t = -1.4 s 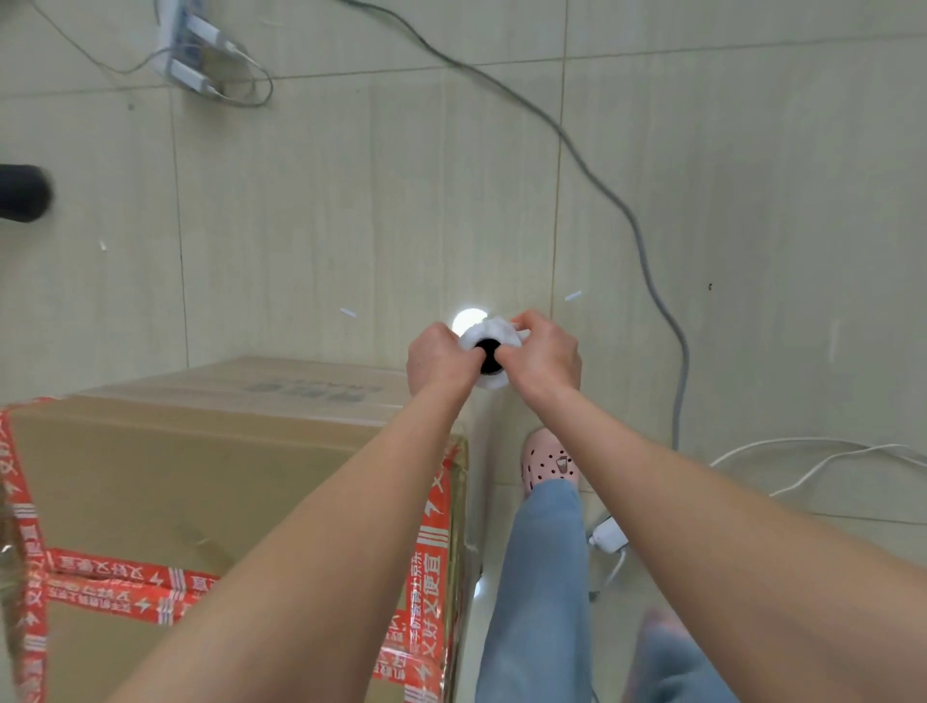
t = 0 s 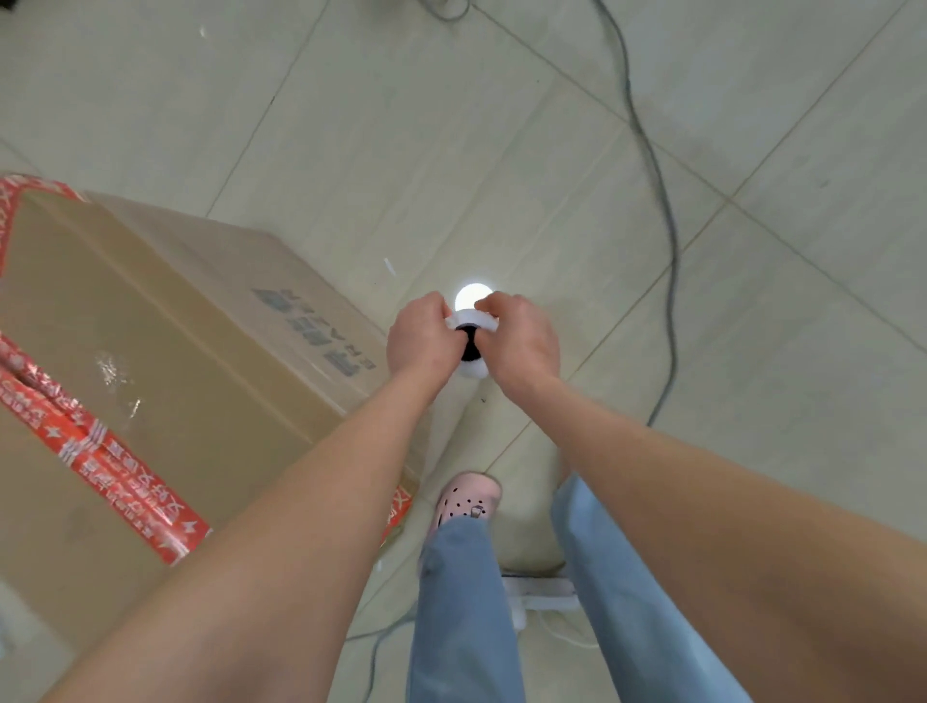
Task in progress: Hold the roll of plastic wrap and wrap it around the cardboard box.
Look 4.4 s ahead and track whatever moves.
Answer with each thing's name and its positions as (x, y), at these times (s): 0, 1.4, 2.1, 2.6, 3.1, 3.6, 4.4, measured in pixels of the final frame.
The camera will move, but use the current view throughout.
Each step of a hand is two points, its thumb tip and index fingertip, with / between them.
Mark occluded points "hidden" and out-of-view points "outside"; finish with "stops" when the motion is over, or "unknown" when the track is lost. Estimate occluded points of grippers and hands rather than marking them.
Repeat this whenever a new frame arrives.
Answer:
roll of clear plastic wrap: (469, 342) (382, 268) (329, 234) (285, 212) (274, 189) (226, 179) (182, 136)
left hand: (449, 326)/(447, 323) (363, 249)/(365, 242) (305, 229)/(302, 218) (265, 219)/(265, 226) (242, 180)/(249, 180) (201, 169)/(200, 157) (147, 121)/(157, 117)
right hand: (487, 325)/(479, 304) (383, 257)/(379, 247) (332, 216)/(330, 205) (282, 194)/(281, 180) (268, 167)/(265, 173) (225, 165)/(223, 163) (181, 121)/(178, 122)

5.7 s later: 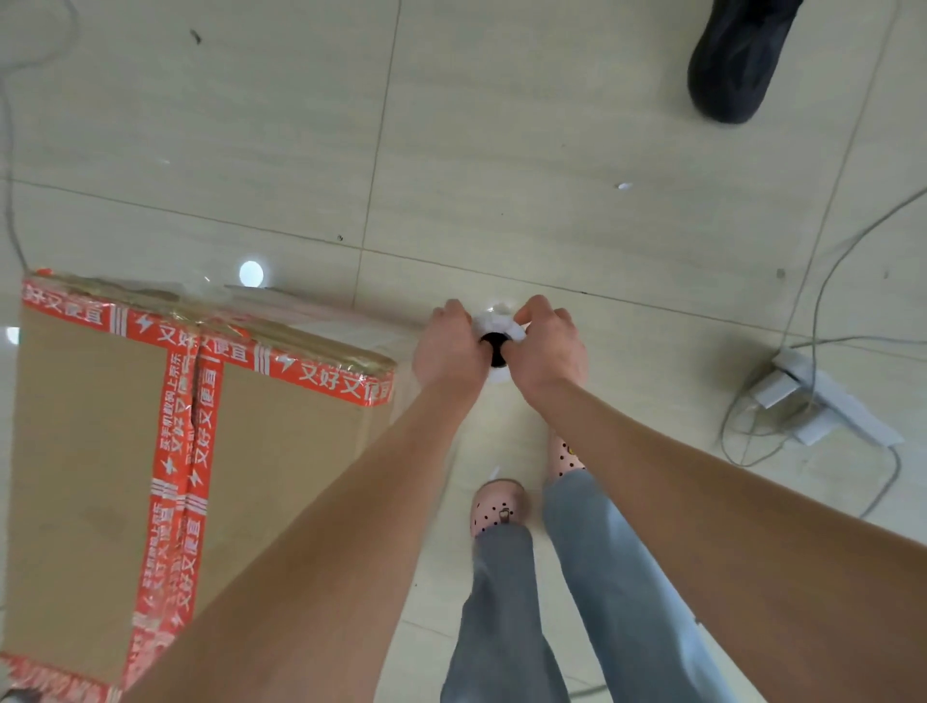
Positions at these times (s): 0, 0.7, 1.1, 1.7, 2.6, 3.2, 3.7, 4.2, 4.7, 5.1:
roll of clear plastic wrap: (495, 346) (461, 289) (421, 271) (356, 238) (313, 183) (259, 167) (243, 165) (168, 175) (156, 171) (122, 174)
left hand: (476, 337)/(462, 323) (442, 278)/(436, 268) (410, 259)/(406, 238) (342, 236)/(328, 243) (302, 192)/(296, 206) (251, 175)/(250, 198) (221, 161)/(222, 154) (165, 188)/(161, 202) (136, 171)/(139, 170) (113, 184)/(106, 195)
right hand: (517, 343)/(517, 319) (476, 286)/(490, 259) (430, 263)/(435, 242) (363, 222)/(366, 200) (311, 157)/(313, 145) (255, 149)/(263, 137) (232, 148)/(233, 144) (160, 156)/(168, 144) (146, 154)/(149, 145) (118, 148)/(111, 150)

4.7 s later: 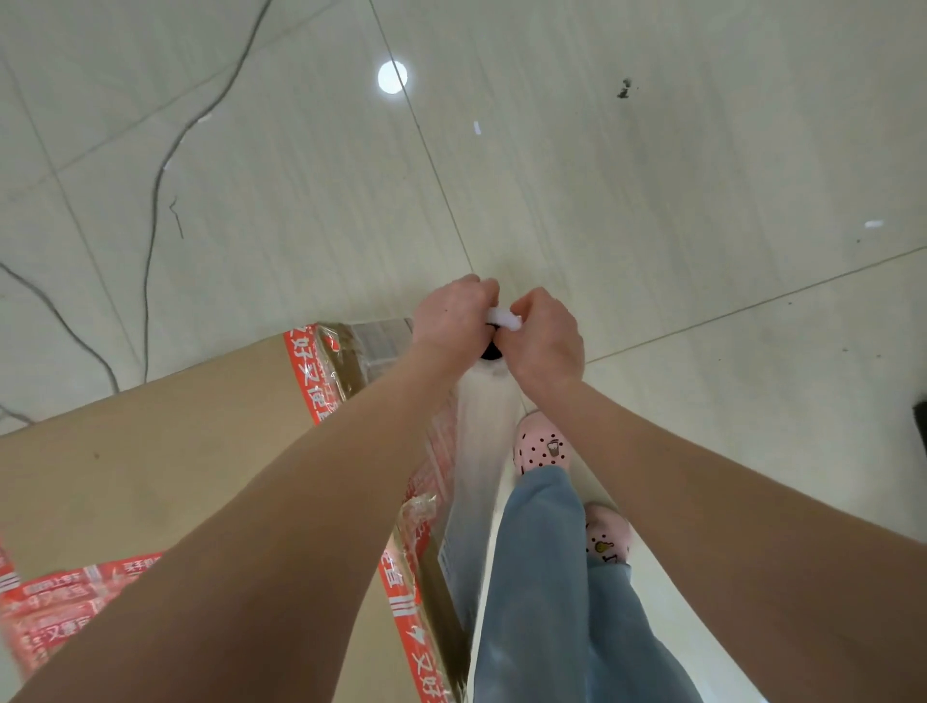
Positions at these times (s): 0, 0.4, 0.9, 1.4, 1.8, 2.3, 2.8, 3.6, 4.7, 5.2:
roll of clear plastic wrap: (494, 338) (469, 299) (457, 274) (393, 249) (385, 237) (302, 219) (289, 210) (231, 205) (158, 212) (112, 262)
left hand: (481, 316)/(482, 306) (452, 293)/(435, 282) (438, 248)/(434, 246) (380, 251)/(359, 248) (363, 221)/(361, 213) (291, 225)/(280, 237) (263, 204)/(262, 201) (199, 199)/(203, 197) (131, 225)/(135, 223) (104, 270)/(97, 283)
right hand: (505, 326)/(513, 310) (493, 290)/(484, 268) (465, 243)/(459, 239) (406, 224)/(396, 220) (385, 207)/(376, 208) (302, 200)/(309, 184) (286, 194)/(290, 173) (215, 181)/(221, 180) (135, 191)/(144, 200) (94, 242)/(93, 251)

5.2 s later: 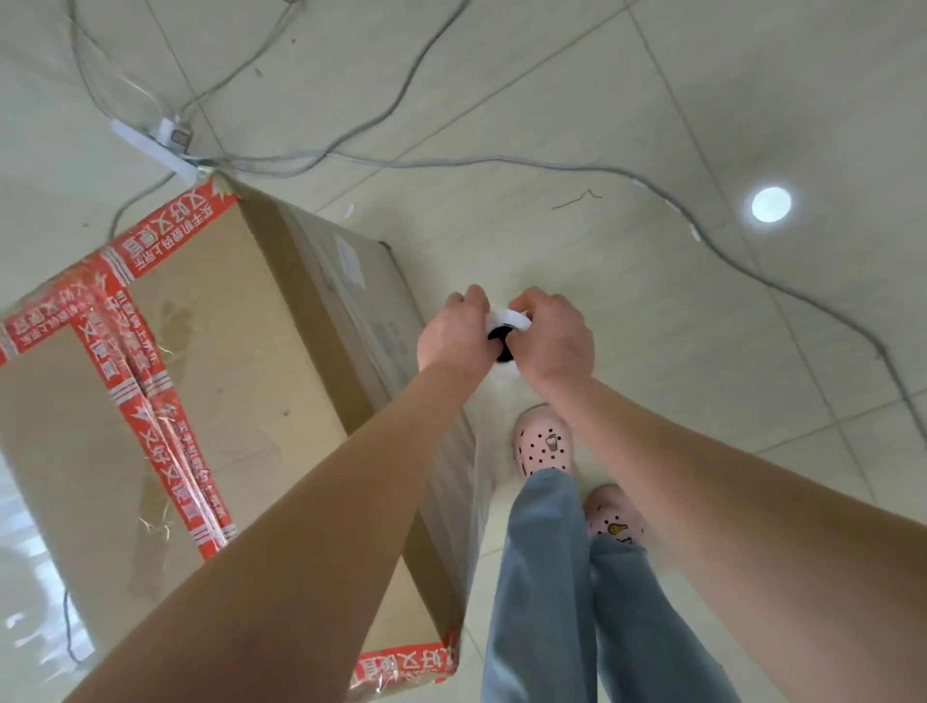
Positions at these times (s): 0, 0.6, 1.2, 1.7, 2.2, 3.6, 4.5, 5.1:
roll of clear plastic wrap: (503, 342) (478, 289) (463, 268) (434, 217) (406, 178) (329, 117) (273, 87) (202, 92)
left hand: (492, 334)/(477, 314) (462, 286)/(443, 290) (443, 244)/(447, 238) (421, 217)/(400, 214) (381, 176)/(373, 177) (306, 95)/(311, 92) (244, 73)/(244, 64) (177, 98)/(173, 103)
right hand: (523, 327)/(513, 306) (498, 284)/(501, 256) (474, 246)/(468, 242) (448, 189)/(439, 181) (412, 168)/(419, 148) (324, 100)/(330, 94) (270, 61)/(265, 64) (196, 81)/(203, 72)

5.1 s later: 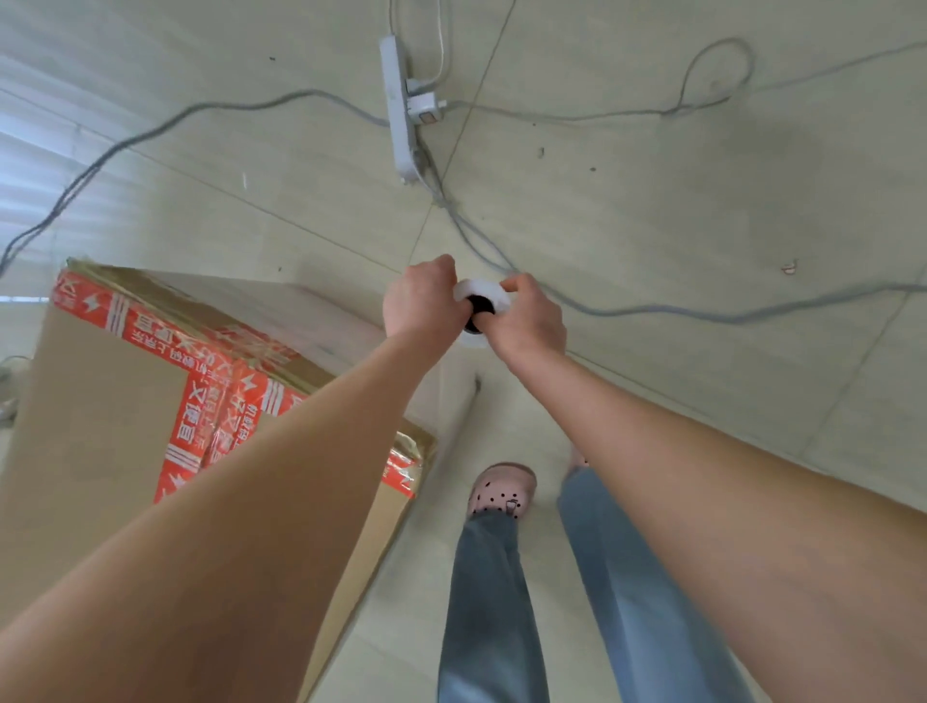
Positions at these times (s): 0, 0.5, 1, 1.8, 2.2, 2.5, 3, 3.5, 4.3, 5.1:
roll of clear plastic wrap: (478, 312) (435, 307) (409, 277) (365, 242) (319, 209) (295, 217) (288, 209) (215, 190) (162, 164) (150, 176)
left hand: (456, 296)/(449, 287) (422, 290)/(396, 269) (383, 256)/(384, 251) (338, 231)/(341, 219) (300, 212)/(289, 221) (279, 222)/(268, 239) (261, 204)/(264, 196) (202, 204)/(199, 222) (147, 176)/(140, 182) (130, 189)/(144, 188)
right hand: (483, 311)/(498, 285) (452, 292)/(440, 271) (419, 260)/(416, 248) (370, 224)/(361, 215) (326, 196)/(328, 179) (304, 200)/(299, 187) (281, 196)/(275, 190) (218, 170)/(221, 162) (164, 144)/(159, 139) (126, 163)/(134, 155)

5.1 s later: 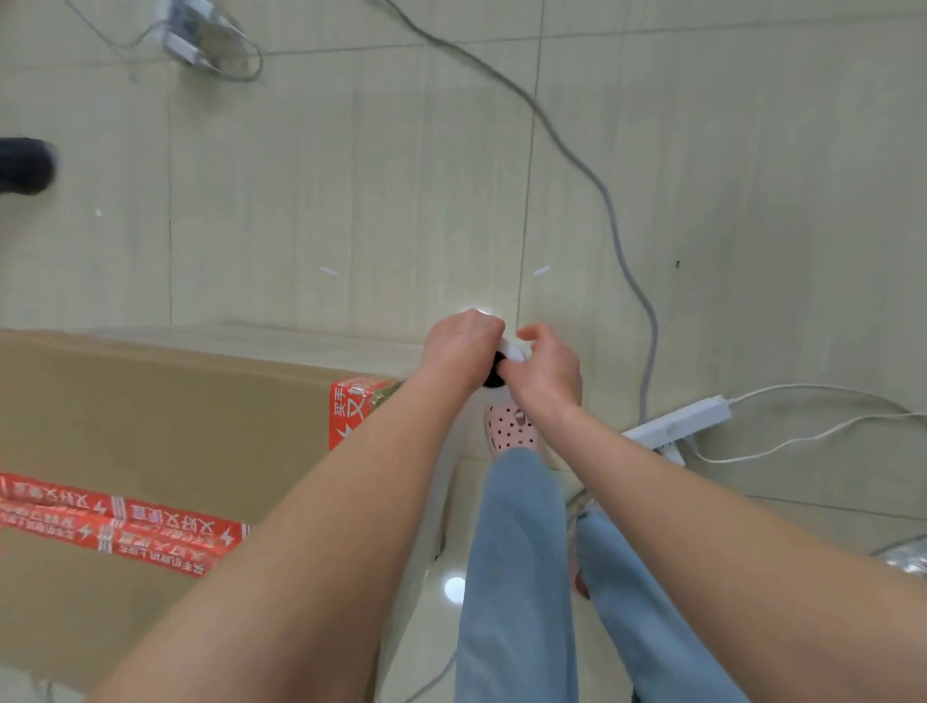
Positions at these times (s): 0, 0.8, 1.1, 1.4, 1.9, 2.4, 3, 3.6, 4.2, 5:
roll of clear plastic wrap: (500, 365) (407, 307) (398, 307) (383, 310) (372, 303) (340, 259) (289, 245) (275, 231) (222, 240) (190, 228)
left hand: (480, 348)/(487, 335) (388, 305)/(379, 311) (381, 306)/(372, 315) (365, 295)/(372, 278) (349, 299)/(349, 301) (334, 270)/(331, 285) (281, 262)/(283, 264) (252, 235)/(253, 226) (209, 252)/(204, 263) (175, 237)/(174, 243)
right hand: (503, 358)/(516, 334) (420, 290)/(412, 272) (404, 300)/(422, 279) (385, 297)/(390, 275) (377, 291)/(385, 272) (337, 245)/(341, 229) (282, 228)/(291, 211) (270, 217)/(269, 224) (217, 219)/(211, 218) (176, 214)/(177, 213)

